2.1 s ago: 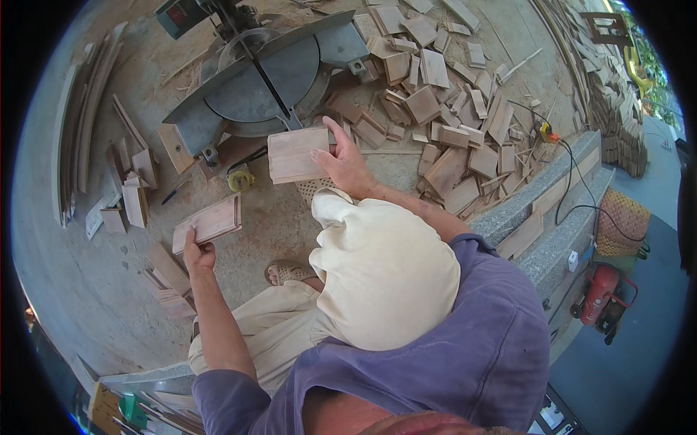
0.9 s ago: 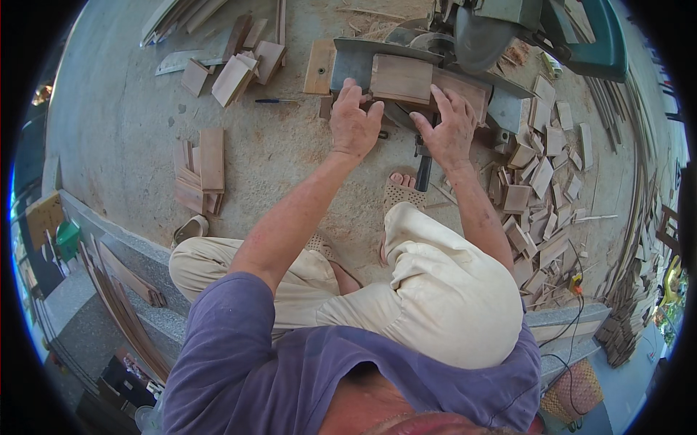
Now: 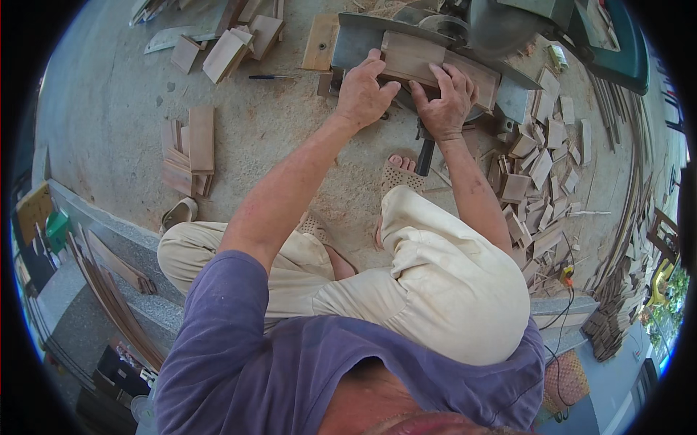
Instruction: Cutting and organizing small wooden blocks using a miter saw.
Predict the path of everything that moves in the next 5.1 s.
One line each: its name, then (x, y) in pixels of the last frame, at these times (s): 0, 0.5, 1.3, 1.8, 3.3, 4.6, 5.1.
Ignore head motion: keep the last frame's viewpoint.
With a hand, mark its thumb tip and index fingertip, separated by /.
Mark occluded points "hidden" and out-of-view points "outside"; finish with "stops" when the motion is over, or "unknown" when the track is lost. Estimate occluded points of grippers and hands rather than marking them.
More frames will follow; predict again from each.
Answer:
miter saw head with green handle: (539, 24) (539, 24) (539, 24) (539, 24) hidden (511, 87) (502, 89)
left hand: (397, 86)/(383, 67) (395, 84)/(382, 62) (401, 83)/(382, 70) (407, 79)/(387, 53) (396, 66)/(390, 71) (398, 65)/(392, 77) (399, 65)/(392, 77)
right hand: (414, 85)/(433, 67) (428, 91)/(434, 71) (424, 87)/(436, 71) (422, 86)/(436, 70) unknown

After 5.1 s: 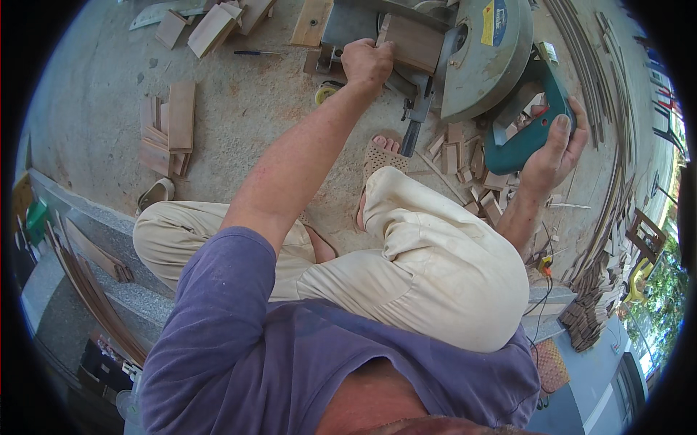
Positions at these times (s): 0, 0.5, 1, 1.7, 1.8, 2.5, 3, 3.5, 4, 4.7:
short wooden template block: (414, 43) (405, 57) (377, 69) (405, 118) (410, 107) (397, 123) (394, 127) stops
pinkish-brown grooved wooden board: hidden (402, 79) (382, 95) (372, 96) (324, 59) (200, 29) stops
light tan wooden board: (182, 116) (182, 116) (182, 116) (182, 116) (182, 116) (189, 115) (314, 72) (379, 70) (370, 67) (371, 66)
miter saw head with green handle: (497, 74) (540, 28) (535, 20) stops
left hand: (390, 46)/(381, 57) (387, 58)/(382, 63) (365, 80)/(363, 76) (370, 101)/(358, 108) (296, 49)/(299, 62) (196, 122)/(184, 116) (297, 80)/(306, 74) (366, 66)/(353, 65) (349, 63)/(339, 63) (355, 70)/(337, 68)
right hand: (563, 119)/(565, 101) (633, 46)/(613, 26) (437, 89)/(445, 72) (425, 113)/(420, 105) (430, 107)/(423, 100) (420, 120)/(415, 114) (416, 122)/(409, 115) stops

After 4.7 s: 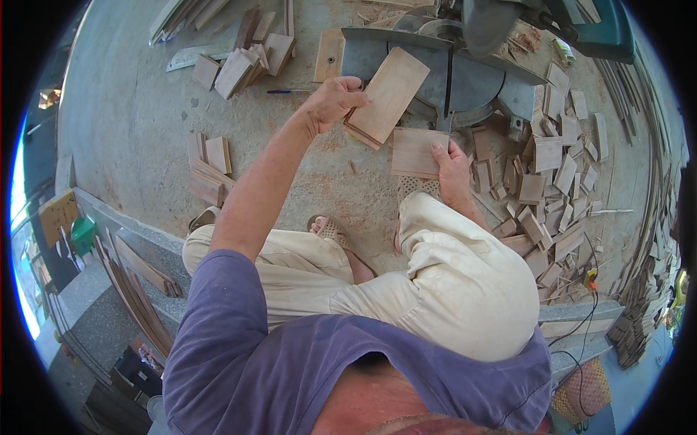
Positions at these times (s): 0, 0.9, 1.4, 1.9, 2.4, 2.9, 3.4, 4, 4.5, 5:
short wooden template block: (420, 152) (433, 133) (429, 70) (418, 64) (412, 63) (414, 63) (419, 64) (427, 64) stops
light tan wooden board: (387, 96) (429, 66) (429, 66) (453, 70) (449, 67) (451, 70) (454, 71) hidden hidden hidden
miter saw head with green handle: (528, 17) (528, 17) (528, 17) (528, 17) (528, 17) (528, 17) (528, 11) (518, 57) (520, 65) (520, 68)
left hand: (374, 101)/(358, 101) (381, 89)/(372, 96) (393, 96)/(378, 90) (400, 82)/(382, 59) (396, 86)/(378, 76) (395, 68)/(379, 71) (401, 71)/(396, 76) (403, 71)/(400, 82) stops
right hand: (437, 143)/(430, 138) (455, 135)/(444, 131) (451, 99)/(475, 80) (422, 91)/(434, 68) (418, 90)/(430, 68) (452, 90)/(461, 74) unknown

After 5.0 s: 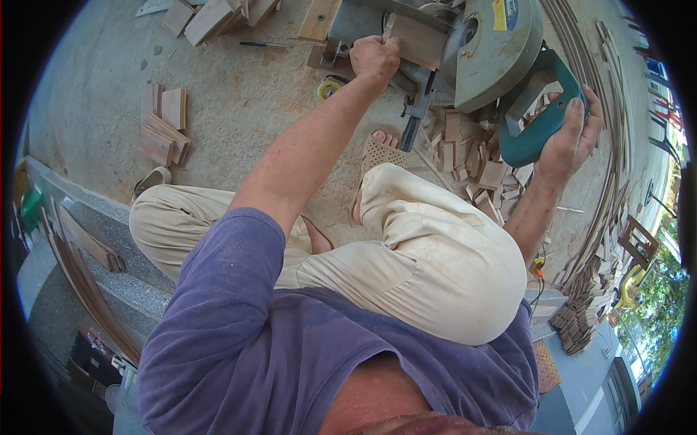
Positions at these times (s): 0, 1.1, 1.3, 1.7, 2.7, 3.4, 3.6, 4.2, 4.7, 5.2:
short wooden template block: (416, 41) (408, 49) (391, 79) (375, 123) (337, 127) (346, 122) (346, 123) (347, 125) (363, 137) (352, 154)
light tan wooden board: hidden hidden hidden (361, 122) (212, 7) outside stops
wooden board with a dark knot: hidden hidden hidden (155, 136) hidden (170, 133) (168, 132) (263, 53) (374, 60) (431, 73)
miter saw head with green handle: (509, 65) (534, 24) (528, 1) stops
left hand: (395, 41)/(386, 54) (383, 47)/(374, 49) (372, 83)/(366, 80) (363, 151)/(345, 143) (185, 61)/(183, 68) (168, 132)/(152, 147) (168, 130)/(157, 147) (237, 62)/(242, 66) (344, 61)/(340, 64) (395, 48)/(382, 47)
right hand: (576, 101)/(578, 88) (622, 40)/(605, 22) (631, 87)/(620, 70) (390, 108)/(365, 109) (349, 132)/(345, 130) (357, 127)/(355, 127) (356, 127)/(356, 129) (358, 130)/(357, 131) (378, 145)/(372, 137) (367, 162)/(359, 156)

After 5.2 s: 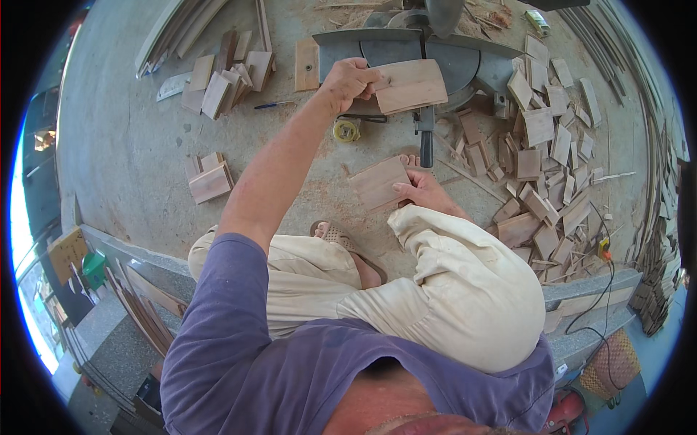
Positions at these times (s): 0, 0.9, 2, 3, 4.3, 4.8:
short wooden template block: (380, 183) (383, 170) (394, 168) (396, 61) stops
wooden board with a dark knot: (409, 86) (420, 90) (395, 62) (362, 57) (421, 53) (428, 62)
left hand: (383, 72)/(371, 76) (387, 112)/(382, 104) (409, 65)/(432, 88) (375, 88)/(361, 73) (368, 71)/(354, 77) (377, 70)/(367, 70)
right hand: (395, 187)/(389, 183) (398, 177)/(393, 178) (398, 175)/(393, 173) (404, 90)/(412, 64) (398, 80)/(412, 59) (449, 60)/(456, 48)

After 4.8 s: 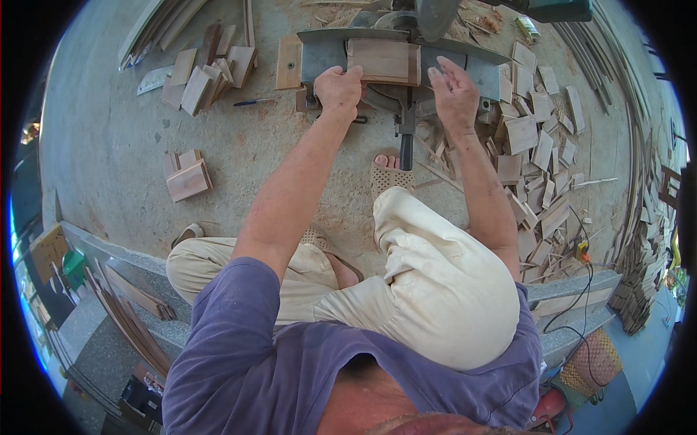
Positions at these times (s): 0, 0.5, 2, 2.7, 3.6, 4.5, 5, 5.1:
short wooden template block: (379, 60) (383, 60) (384, 59) (377, 112) (358, 150) (406, 134) (464, 149) (454, 131)
wooden board with a dark knot: (414, 65) (416, 65) hidden (343, 105) (208, 81) (203, 54) stops
long reddish streaked wooden board: (188, 182) (188, 182) (188, 182) (188, 182) (188, 182) (307, 91) (390, 68) (394, 64)
miter saw head with green handle: (468, 11) hidden (457, 68) outside stops
left hand: (360, 70)/(350, 70) (363, 71)/(349, 69) (364, 69)/(359, 80) (354, 126)/(349, 125) (189, 119)/(193, 127) (319, 101)/(321, 98) (406, 71)/(411, 81) (407, 84)/(408, 98)

